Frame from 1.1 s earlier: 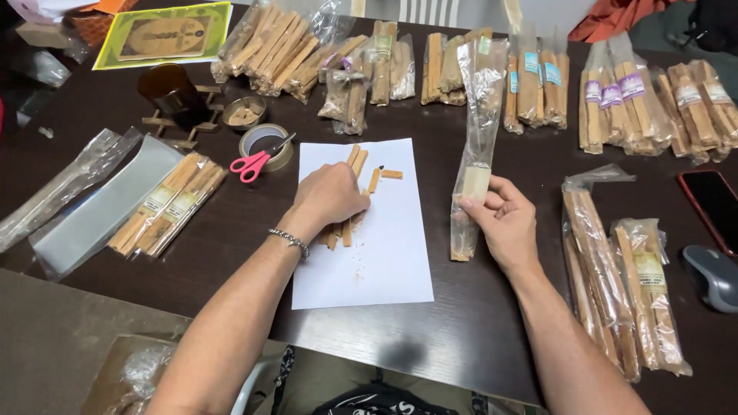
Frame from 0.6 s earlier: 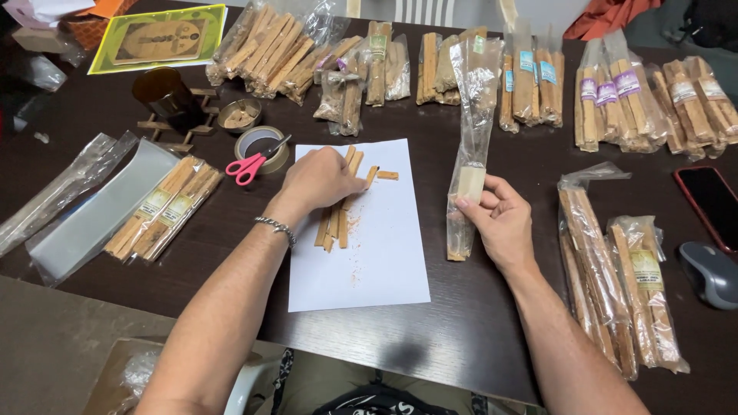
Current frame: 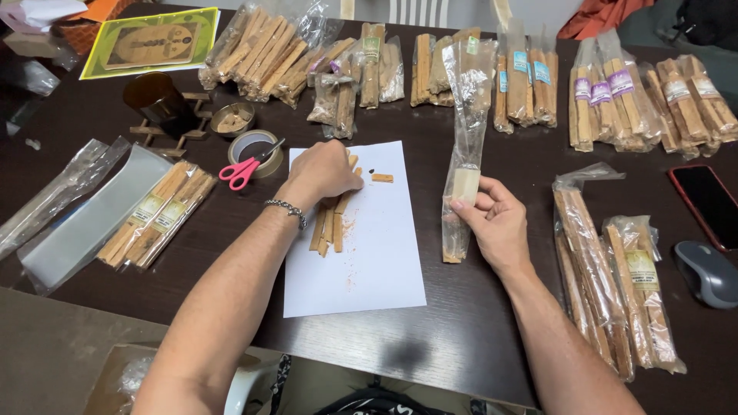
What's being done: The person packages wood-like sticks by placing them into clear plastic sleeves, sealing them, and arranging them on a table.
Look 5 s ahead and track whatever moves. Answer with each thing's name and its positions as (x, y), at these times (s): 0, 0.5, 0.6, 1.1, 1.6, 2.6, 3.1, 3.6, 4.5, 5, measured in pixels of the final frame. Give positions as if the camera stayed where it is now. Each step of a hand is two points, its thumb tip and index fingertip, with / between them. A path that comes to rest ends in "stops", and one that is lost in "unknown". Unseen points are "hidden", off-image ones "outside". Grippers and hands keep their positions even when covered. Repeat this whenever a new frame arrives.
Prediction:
clear plastic sleeve with pale label: (467, 156) (468, 156) (468, 156) (469, 156) (468, 155) (465, 155) (443, 166) (407, 197) stops
white paper sheet: (354, 232) (354, 232) (354, 232) (354, 232) (354, 232) (354, 232) (354, 232) (348, 233) (353, 250) (351, 254)
bunch of short wooden sticks: (334, 207) (334, 207) (334, 207) (334, 207) (334, 207) (334, 207) (334, 207) (334, 207) (355, 221) (358, 220)
small wooden stub: (382, 178) (384, 159) hidden hidden hidden (360, 170) (358, 169) (358, 169) (397, 194) hidden
thin short wooden stick: (356, 174) hidden hidden hidden hidden (353, 187) (353, 187) (353, 187) (385, 210) (389, 212)
left hand: (354, 182)/(343, 180) (383, 163)/(384, 156) (378, 155)/(375, 150) (364, 155)/(368, 156) (364, 162)/(367, 153) (350, 157)/(360, 154) (308, 250)/(297, 222) (312, 275)/(284, 245) (347, 285)/(307, 232) (338, 258)/(316, 212)
right hand: (452, 205)/(462, 176) (453, 205)/(462, 176) (452, 206)/(462, 177) (452, 206)/(462, 177) (453, 206)/(462, 177) (452, 206)/(462, 176) (440, 219)/(449, 186) (428, 229)/(437, 193) (361, 346)/(352, 318) (391, 206)/(350, 178)

